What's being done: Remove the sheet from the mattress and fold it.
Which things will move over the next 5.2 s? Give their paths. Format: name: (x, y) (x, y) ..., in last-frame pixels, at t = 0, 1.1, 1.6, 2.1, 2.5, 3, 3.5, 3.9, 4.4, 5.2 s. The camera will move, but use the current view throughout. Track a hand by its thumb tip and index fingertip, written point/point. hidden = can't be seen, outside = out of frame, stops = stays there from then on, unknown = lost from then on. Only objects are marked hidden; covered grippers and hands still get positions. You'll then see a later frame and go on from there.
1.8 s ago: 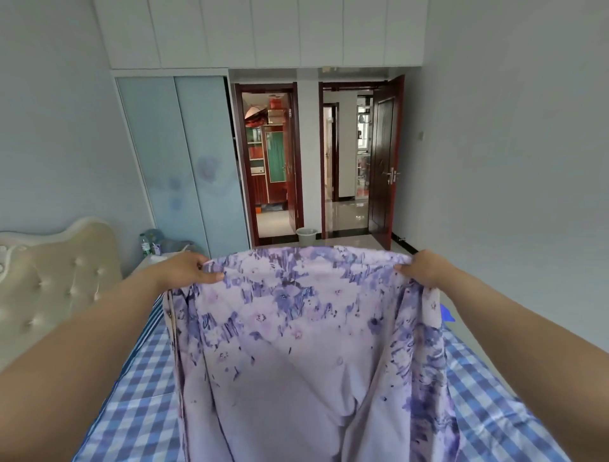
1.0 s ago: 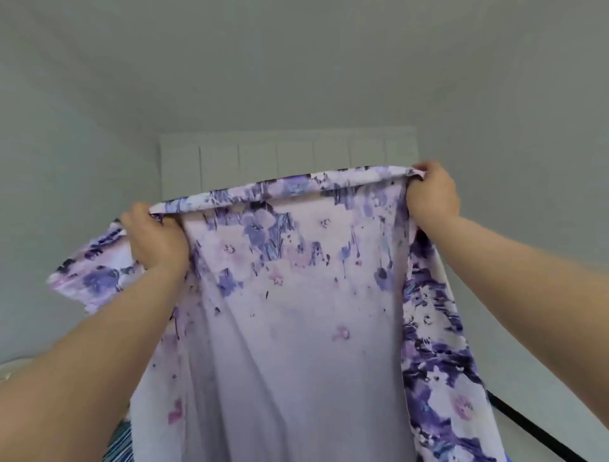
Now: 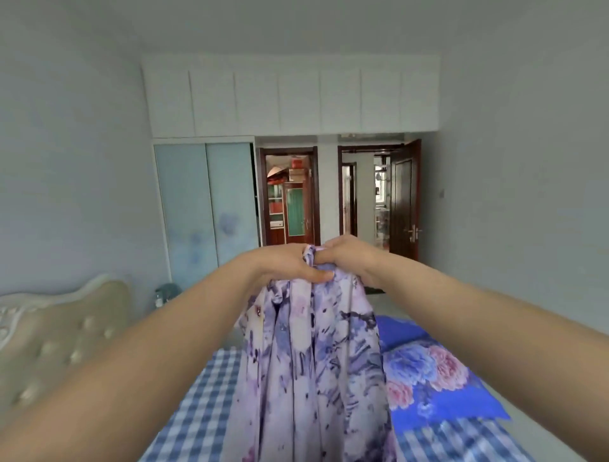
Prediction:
purple floral sheet: (312, 362) outside outside outside outside outside outside outside outside outside
left hand: (328, 277)/(334, 264) (334, 343)/(320, 342) (332, 415)/(324, 411) (296, 381)/(289, 377) (219, 326)/(203, 333) (201, 322)/(192, 338) (229, 325)/(219, 337) (219, 335)/(207, 353) (257, 338)/(236, 358) (320, 356)/(301, 374)
right hand: (312, 262)/(315, 267) (344, 365)/(335, 373) (324, 396)/(324, 386) outside outside outside outside outside outside outside

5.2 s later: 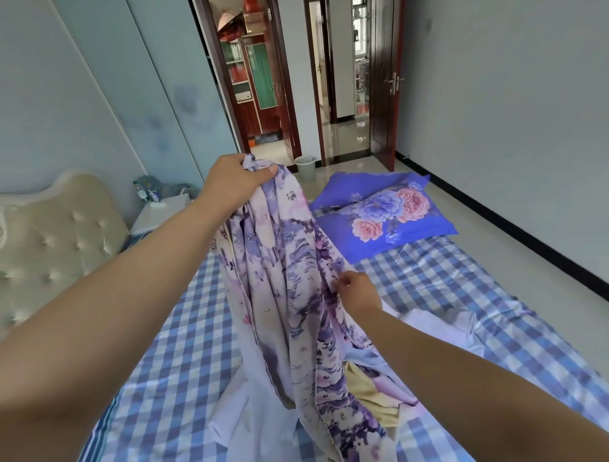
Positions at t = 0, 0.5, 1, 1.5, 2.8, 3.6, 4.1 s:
purple floral sheet: (300, 319) (299, 323) (300, 321) (297, 324) (299, 318) (306, 345) (312, 339)
left hand: (275, 164)/(258, 177) (269, 167)/(257, 182) (293, 166)/(275, 182) (305, 169)/(292, 183) (187, 207)/(172, 226) (309, 264)/(305, 258) (280, 232)/(268, 221)
right hand: (336, 279)/(336, 286) (361, 325)/(345, 308) (326, 291)/(339, 302) (327, 279)/(345, 282) (379, 243)/(401, 252) (298, 245)/(300, 254) (356, 334)/(374, 336)

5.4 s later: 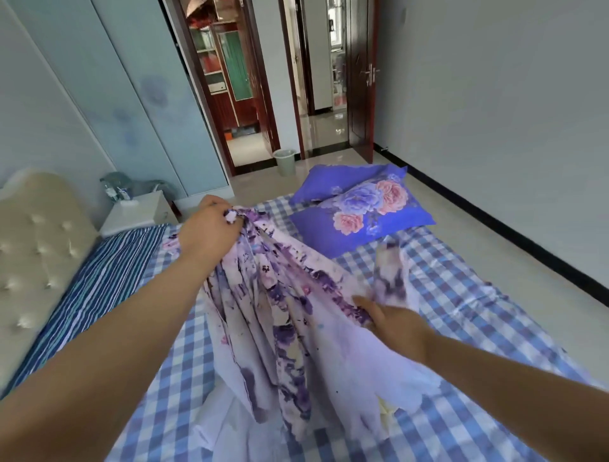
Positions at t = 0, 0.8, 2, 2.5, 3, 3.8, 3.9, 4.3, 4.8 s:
purple floral sheet: (295, 333) (289, 331) (298, 329) (299, 320) (303, 299) (307, 312) (309, 308) (312, 332) (299, 342)
left hand: (239, 214)/(234, 216) (284, 209)/(272, 214) (277, 219)/(263, 226) (262, 206)/(248, 216) (211, 228)/(202, 241) (221, 212)/(215, 222) (218, 220)/(206, 233) (197, 257)/(184, 270) (204, 272)/(195, 269)
right hand: (368, 322)/(358, 296) (308, 305)/(301, 296) (367, 284)/(371, 292) (384, 297)/(382, 306) (379, 185)/(382, 193) (418, 259)/(413, 272) (420, 237)/(420, 245) (401, 298)/(397, 296) (385, 263)/(390, 278)

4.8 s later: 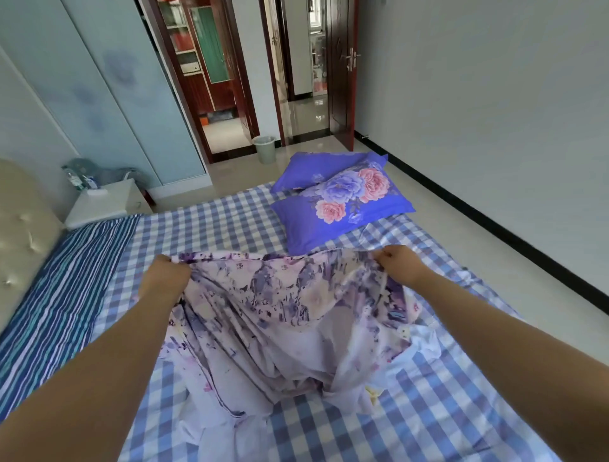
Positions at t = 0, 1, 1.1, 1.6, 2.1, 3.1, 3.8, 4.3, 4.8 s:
purple floral sheet: (285, 333) (294, 353) (292, 351) (274, 359) (271, 382) outside outside hidden hidden
left hand: (183, 265)/(173, 262) (299, 280)/(282, 287) (292, 278)/(281, 281) (277, 281)/(271, 284) (283, 324)/(279, 317) outside outside unknown
right hand: (371, 252)/(377, 267) (342, 300)/(337, 295) (342, 293)/(338, 290) (312, 351)/(310, 309) (334, 297)/(336, 291) outside outside unknown

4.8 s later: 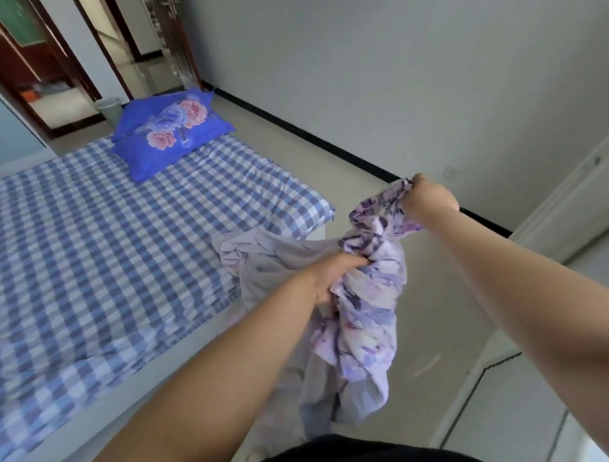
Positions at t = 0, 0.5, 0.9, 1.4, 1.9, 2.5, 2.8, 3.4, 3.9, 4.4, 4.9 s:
purple floral sheet: (338, 319) (263, 214) (226, 144) (231, 215) (222, 206) (224, 257) (212, 249) (260, 256) (285, 276) (270, 288) (244, 261)
left hand: (367, 274)/(380, 284) (104, 122)/(104, 116) outside outside outside (109, 132)/(65, 101) (209, 151)/(223, 128) (182, 112)/(192, 90) (264, 196)/(265, 185) (259, 180)/(259, 175) (135, 104)/(131, 102)
right hand: (413, 192)/(417, 189) (437, 90)/(430, 80) outside (399, 37)/(402, 32) (415, 24)/(409, 38) (310, 111)/(317, 118) (186, 93)/(198, 107) (325, 239)/(322, 241) (243, 121)/(245, 120) (246, 163)/(256, 160) (314, 258)/(315, 253)

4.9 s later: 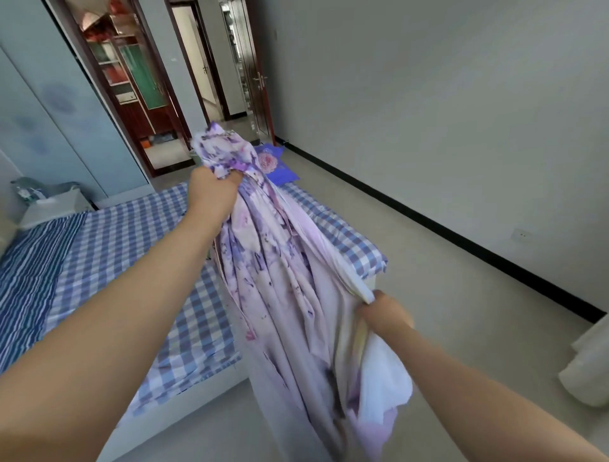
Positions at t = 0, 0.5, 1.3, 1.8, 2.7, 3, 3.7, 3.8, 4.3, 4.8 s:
purple floral sheet: (300, 300) (305, 316) (293, 342) (274, 338) (244, 338) (246, 336) (247, 337) (246, 338) (269, 337) (283, 342)
left hand: (240, 168)/(237, 166) (304, 248)/(296, 186) (257, 262)/(269, 250) (231, 258)/(238, 247) (213, 259)/(213, 257) (208, 256)/(203, 262) (209, 258)/(205, 266) (210, 258)/(206, 265) (253, 244)/(256, 232) (282, 252)/(288, 240)
right hand: (363, 307)/(365, 303) (333, 239)/(327, 234) (362, 263)/(342, 280) (361, 250)/(370, 248) (345, 247)/(343, 240) (410, 221)/(398, 217) (399, 242)/(391, 237) (408, 241)/(392, 234) (314, 263)/(321, 233) (289, 219)/(291, 232)

